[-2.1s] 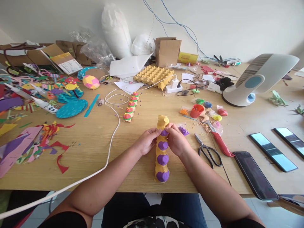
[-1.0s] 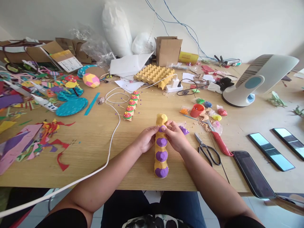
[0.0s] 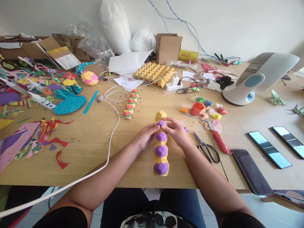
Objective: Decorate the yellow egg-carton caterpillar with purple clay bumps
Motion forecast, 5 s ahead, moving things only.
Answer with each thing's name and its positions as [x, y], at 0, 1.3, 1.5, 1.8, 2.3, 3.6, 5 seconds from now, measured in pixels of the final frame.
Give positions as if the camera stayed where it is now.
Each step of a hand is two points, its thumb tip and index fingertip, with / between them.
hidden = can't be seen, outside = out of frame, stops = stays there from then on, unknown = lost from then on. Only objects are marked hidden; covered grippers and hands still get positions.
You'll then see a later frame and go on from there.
left hand: [160, 126]/[163, 126] [159, 126]/[162, 126] [158, 125]/[162, 125] [158, 125]/[160, 126] [157, 123]/[162, 124] [155, 118]/[162, 123] [155, 123]/[160, 125]

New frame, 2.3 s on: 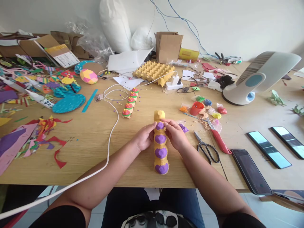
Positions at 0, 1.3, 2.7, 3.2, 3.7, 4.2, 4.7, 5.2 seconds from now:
small plastic bag of purple clay: [183, 127] [183, 127] [183, 127] [183, 127] [183, 127] [183, 127] [179, 126] [167, 128]
left hand: [157, 122]/[161, 123] [155, 117]/[162, 122] [155, 122]/[160, 124] [156, 122]/[160, 124] [155, 118]/[160, 123] [152, 126]/[157, 122] [151, 123]/[154, 120] [159, 125]/[160, 123]
right hand: [164, 122]/[162, 121] [164, 123]/[165, 121] [164, 125]/[164, 122] [163, 127]/[163, 123] [163, 123]/[163, 120] [165, 127]/[161, 122] [175, 125]/[182, 114] [162, 127]/[163, 113]

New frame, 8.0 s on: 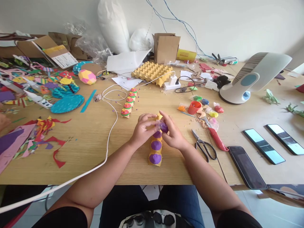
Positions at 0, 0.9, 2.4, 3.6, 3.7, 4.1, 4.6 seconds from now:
small plastic bag of purple clay: [163, 127] [169, 119] hidden [182, 124] stops
left hand: [159, 126]/[160, 123] [145, 115]/[145, 114] [143, 113]/[155, 116] [153, 123]/[155, 120] [153, 123]/[153, 120] [156, 123]/[153, 118] [157, 122]/[151, 117]
right hand: [161, 131]/[159, 112] [167, 119]/[166, 111] [169, 118]/[166, 118] [160, 128]/[159, 126] [160, 126]/[160, 123] [159, 126]/[159, 121] [163, 120]/[166, 115]

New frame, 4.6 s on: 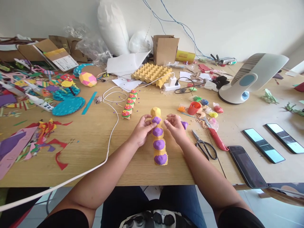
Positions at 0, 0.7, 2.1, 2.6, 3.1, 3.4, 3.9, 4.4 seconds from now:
yellow egg-carton caterpillar with purple bumps: [159, 137] [159, 140] [158, 140] [161, 142] [157, 140] [157, 141] stops
right hand: [163, 121]/[166, 116] [161, 123]/[162, 117] [164, 121]/[163, 119] [164, 122]/[168, 122] [162, 124]/[166, 120] [159, 127]/[165, 120] [159, 128]/[164, 122] [160, 124]/[166, 122]

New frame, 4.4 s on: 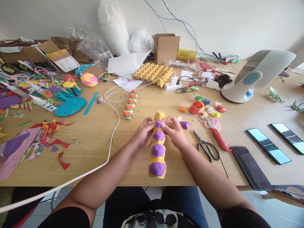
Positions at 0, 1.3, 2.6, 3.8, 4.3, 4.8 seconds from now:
left hand: [156, 122]/[152, 121] [159, 125]/[150, 119] [159, 126]/[154, 117] [159, 125]/[159, 120] [159, 125]/[158, 122] [161, 128]/[159, 121]

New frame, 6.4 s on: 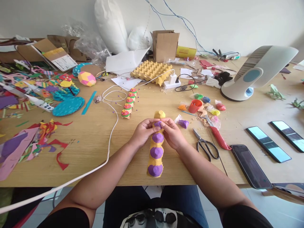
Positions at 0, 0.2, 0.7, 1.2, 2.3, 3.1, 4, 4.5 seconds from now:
left hand: [160, 128]/[158, 121] [159, 127]/[158, 121] [156, 124]/[157, 120] [155, 122]/[156, 118] [158, 126]/[158, 118] [157, 125]/[158, 119] [155, 123]/[152, 115] [154, 123]/[150, 119]
right hand: [161, 123]/[162, 121] [164, 121]/[163, 121] [158, 128]/[160, 121] [160, 126]/[159, 119] [164, 122]/[163, 120] [165, 122]/[163, 120] [163, 125]/[163, 122] [161, 126]/[161, 123]

